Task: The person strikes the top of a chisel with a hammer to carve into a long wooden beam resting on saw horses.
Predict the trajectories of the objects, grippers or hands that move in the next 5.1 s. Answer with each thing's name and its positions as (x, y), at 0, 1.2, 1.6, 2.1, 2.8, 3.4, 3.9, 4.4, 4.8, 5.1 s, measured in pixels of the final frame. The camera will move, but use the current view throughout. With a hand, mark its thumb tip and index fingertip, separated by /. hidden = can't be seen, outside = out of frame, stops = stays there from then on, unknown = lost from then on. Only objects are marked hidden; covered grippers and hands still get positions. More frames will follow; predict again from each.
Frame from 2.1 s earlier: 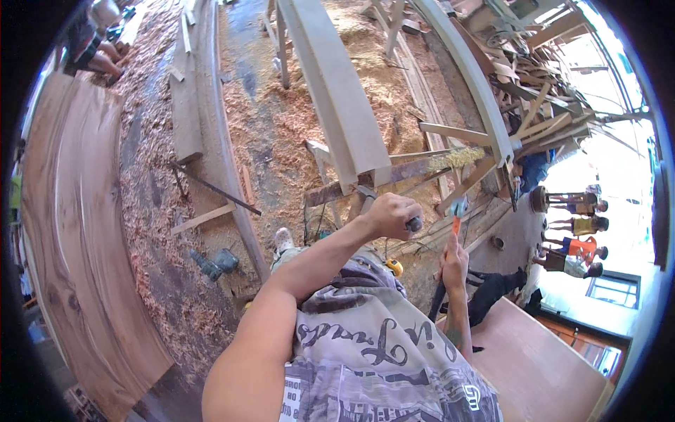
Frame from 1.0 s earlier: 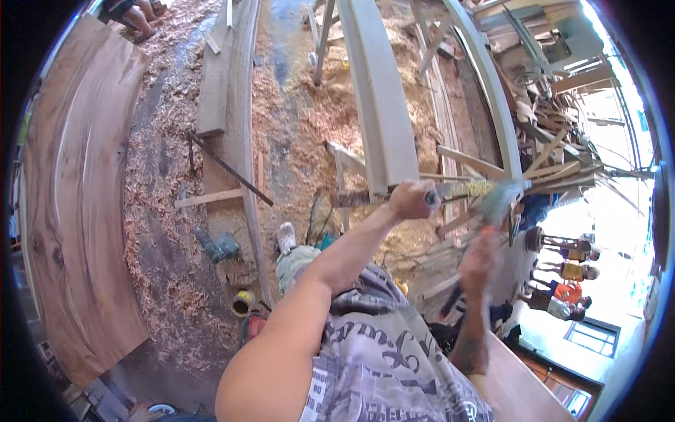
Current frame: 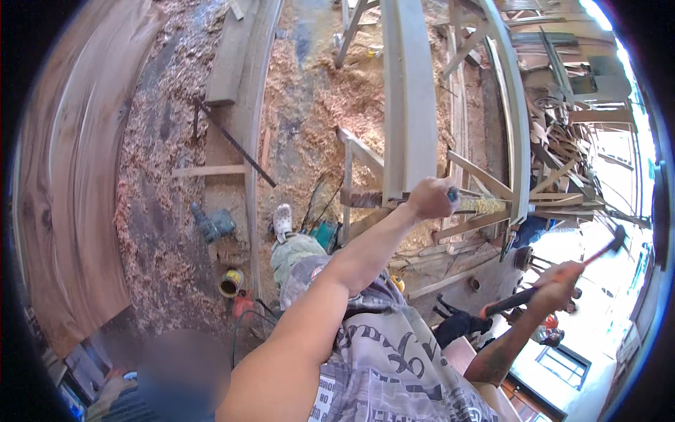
claw hammer with orange and black handle: (567, 275) (471, 283) (468, 279) (470, 269) (457, 228) (480, 227) (468, 284) (468, 291) (547, 288) (483, 237)
wood chisel with blue and black handle: (436, 196) (420, 171) (417, 182) (423, 181) (426, 188) (410, 161) (437, 174) (440, 179) (450, 187) (451, 195)
left hand: (456, 195)/(449, 194) (441, 167)/(431, 176) (436, 178)/(426, 186) (440, 179)/(430, 184) (446, 184)/(440, 187) (424, 158)/(418, 161) (453, 156)/(444, 163) (458, 173)/(451, 179) (465, 186)/(460, 185) (469, 201)/(464, 196)
right hand: (538, 274)/(538, 261) (474, 279)/(459, 288) (469, 277)/(453, 288) (470, 269)/(455, 279) (456, 226)/(449, 232) (479, 227)/(462, 240) (472, 278)/(455, 286) (468, 286)/(458, 294) (538, 287)/(524, 283) (481, 249)/(477, 249)

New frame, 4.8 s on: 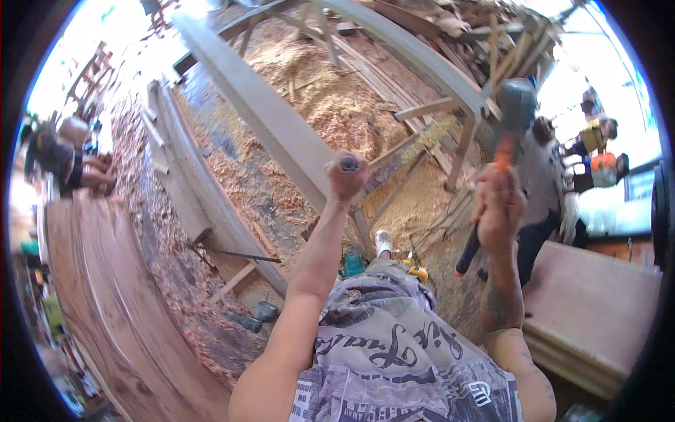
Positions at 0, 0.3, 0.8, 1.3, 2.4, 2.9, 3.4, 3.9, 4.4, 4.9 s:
claw hammer with orange and black handle: (501, 166) (406, 180) (409, 124) (409, 108) (390, 155) (379, 122) (422, 193) (450, 226) (446, 199) (414, 146)
left hand: (361, 155)/(355, 159) (378, 160)/(369, 161) (365, 154)/(361, 159) (353, 156)/(352, 153) (357, 157)/(348, 153) (361, 158)/(349, 157) (349, 141)/(346, 151) (372, 144)/(362, 154) (360, 146)/(357, 158) (359, 150)/(355, 160)
right hand: (484, 177)/(470, 185) (410, 192)/(415, 193) (400, 144)/(411, 152) (388, 142)/(396, 151) (367, 162)/(376, 172) (369, 136)/(378, 148) (414, 189)/(418, 208) (443, 219)/(444, 237) (443, 197)/(439, 208) (412, 161)/(414, 171)

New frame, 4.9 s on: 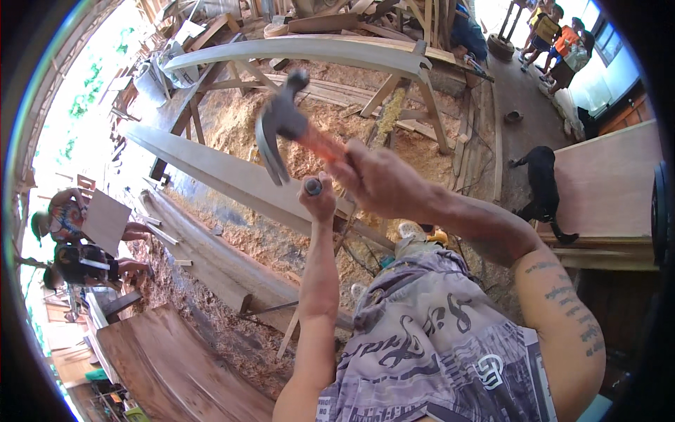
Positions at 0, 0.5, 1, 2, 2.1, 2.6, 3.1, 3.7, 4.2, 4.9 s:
claw hammer with orange and black handle: (336, 154) (341, 193) (345, 191) (302, 181) (282, 142) (307, 163) (341, 194) (362, 183) (435, 181) (421, 172)
wood chisel with blue and black handle: (315, 191) (312, 192) (321, 198) hidden hidden (310, 191) (317, 197) (323, 191) (321, 178) (325, 185)
left hand: (320, 173)/(322, 184) (320, 177)/(320, 180) (329, 174)/(328, 179) (316, 176)/(316, 177) (320, 175)/(319, 175) (324, 176)/(322, 176) (330, 181)/(329, 183) (334, 177)/(334, 180) (321, 157)/(323, 170) (332, 167)/(333, 178)
right hand: (337, 170)/(353, 173) (327, 189)/(343, 185) (342, 195)/(359, 195) (300, 189)/(318, 192) (287, 172)/(307, 175) (303, 169)/(322, 169) (326, 190)/(343, 188) (355, 195)/(377, 200) (427, 179)/(436, 197) (414, 171)/(424, 185)

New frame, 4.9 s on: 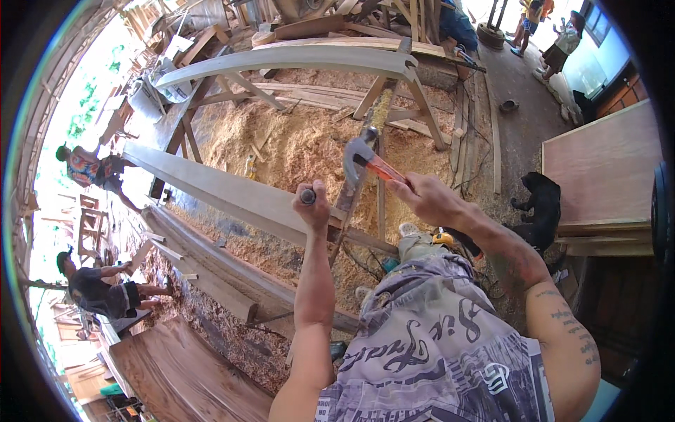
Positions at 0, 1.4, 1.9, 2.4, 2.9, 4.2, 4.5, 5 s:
claw hammer with orange and black handle: (402, 183) (337, 204) (331, 208) (317, 196) (350, 199) (347, 194) (325, 206) (296, 207)
wood chisel with blue and black handle: (311, 200) (311, 207) (313, 212) (306, 209) (315, 201) (310, 207) (302, 216) hidden
left hand: (316, 182)/(318, 192) (297, 186)/(295, 178) (311, 186)/(303, 182) (307, 184)/(303, 183) (309, 185)/(311, 186) (311, 190)/(310, 193) (308, 193)/(303, 192) (307, 198)/(303, 198)
right hand: (393, 183)/(407, 194) (318, 211)/(334, 208) (319, 209)/(340, 213) (305, 203)/(324, 206) (340, 205)/(360, 210) (342, 212)/(353, 206) (323, 222)/(340, 216) (295, 229)/(318, 220)

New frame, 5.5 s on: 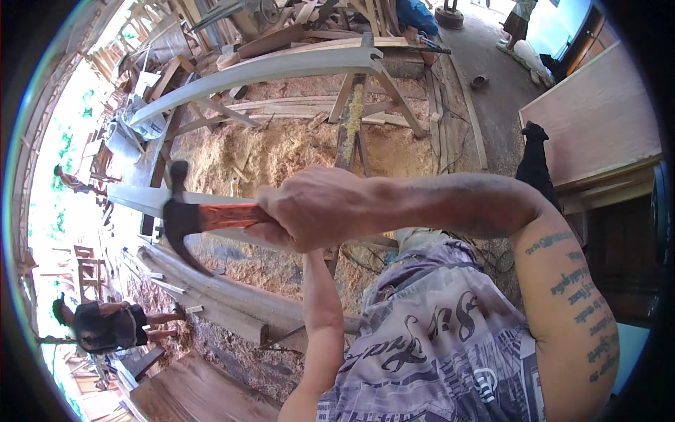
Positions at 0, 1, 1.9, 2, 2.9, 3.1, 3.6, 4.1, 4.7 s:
claw hammer with orange and black handle: (258, 215) (391, 191) (326, 189) (312, 201) (255, 199) (304, 200) (291, 203) (361, 178) (475, 197)
wood chisel with blue and black handle: hidden (301, 212) hidden hidden hidden (300, 216) (295, 218) (300, 205) (287, 213)
left hand: (298, 200)/(294, 201) (292, 194)/(298, 207) (314, 196)/(322, 193) (301, 206)/(308, 200) (306, 191)/(296, 188) (300, 192)/(291, 189) (296, 199)/(285, 197) (298, 189)/(298, 194) (280, 196)/(281, 206)
right hand: (274, 234)/(299, 217) (379, 195)/(393, 203) (324, 211)/(342, 202) (318, 221)/(332, 208) (268, 218)/(293, 205) (297, 216)/(317, 208) (289, 218)/(310, 207) (350, 191)/(372, 193) (462, 190)/(470, 204)

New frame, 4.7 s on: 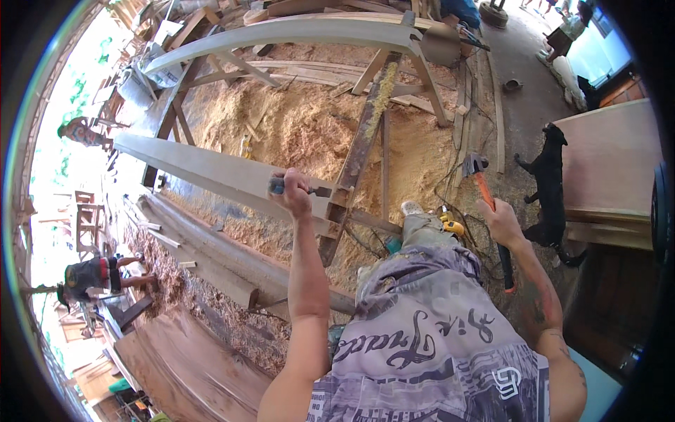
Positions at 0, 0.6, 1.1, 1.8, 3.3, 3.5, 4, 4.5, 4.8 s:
claw hammer with orange and black handle: (491, 208) (445, 174) (386, 145) (348, 189) (287, 138) (333, 180) (322, 181) (325, 184) (398, 156)
wood chisel with blue and black handle: (296, 189) (310, 187) (321, 178) (309, 194) hidden (303, 190) stops
left hand: (291, 169)/(291, 180) (313, 168)/(315, 179) (323, 163)/(324, 172) (314, 167)/(309, 165) (306, 166)/(302, 164) (306, 166)/(304, 165) (300, 170)/(302, 170) (291, 167)/(298, 168) (278, 178)/(281, 185)
right hand: (480, 199)/(485, 214) (433, 179)/(440, 185) (370, 172)/(379, 166) (342, 194)/(358, 190) (284, 162)/(309, 163) (327, 196)/(345, 190) (324, 197)/(337, 188) (326, 194)/(346, 195) (390, 166)/(404, 178)

